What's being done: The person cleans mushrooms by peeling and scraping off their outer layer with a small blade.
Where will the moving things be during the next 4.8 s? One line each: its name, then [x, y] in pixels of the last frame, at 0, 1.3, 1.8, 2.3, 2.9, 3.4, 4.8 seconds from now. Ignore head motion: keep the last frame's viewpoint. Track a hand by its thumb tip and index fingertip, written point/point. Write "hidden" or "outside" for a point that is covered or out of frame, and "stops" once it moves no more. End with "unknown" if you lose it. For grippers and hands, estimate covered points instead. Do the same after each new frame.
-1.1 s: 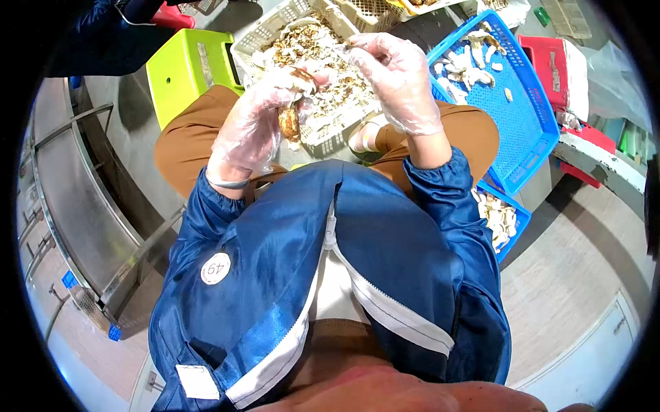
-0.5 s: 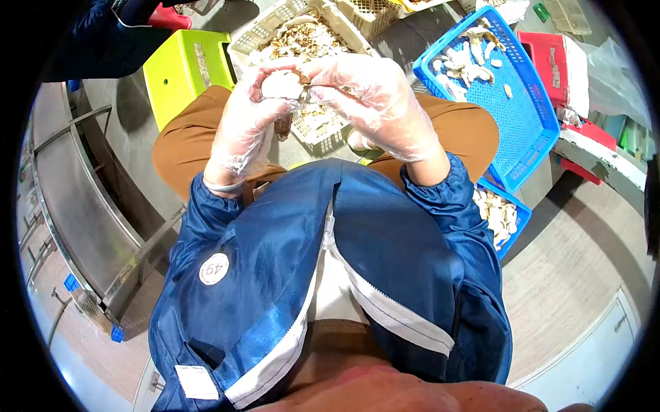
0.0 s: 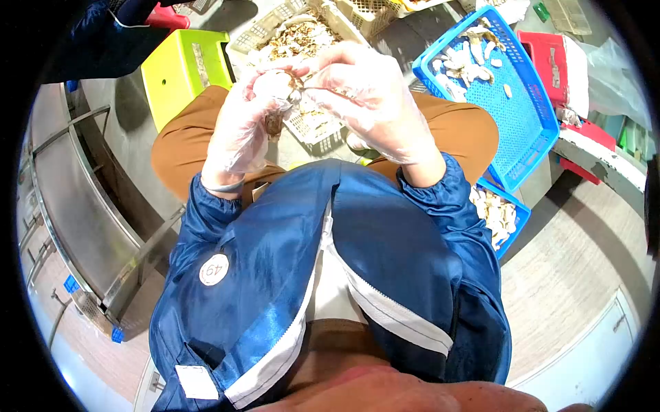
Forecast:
brown and white mushroom: [276, 95] [281, 94] [286, 98] [287, 98] [289, 101] [287, 87] [293, 90]
small metal blade: [313, 88] [319, 92] [316, 82] [319, 90] [319, 97] [327, 64] [358, 65]
left hand: [280, 95]/[290, 64] [281, 103]/[298, 64] [282, 103]/[299, 71] [295, 113]/[305, 71] [294, 116]/[309, 70] [267, 83]/[286, 62] [272, 84]/[295, 67]
right hand: [315, 98]/[316, 90] [320, 101]/[320, 93] [320, 90]/[311, 80] [322, 98]/[317, 91] [318, 103]/[318, 98] [333, 77]/[334, 74] [350, 75]/[352, 66]

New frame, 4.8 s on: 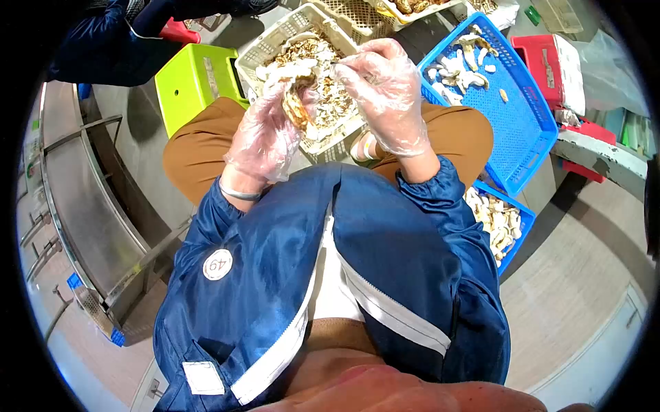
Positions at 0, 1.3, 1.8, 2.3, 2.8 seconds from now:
small metal blade: [346, 64] [335, 74] [320, 79] stops
right hand: [340, 72]/[341, 65] [338, 74]/[335, 74] [321, 87]/[325, 82] [326, 83]/[325, 73] [325, 85]/[322, 80]

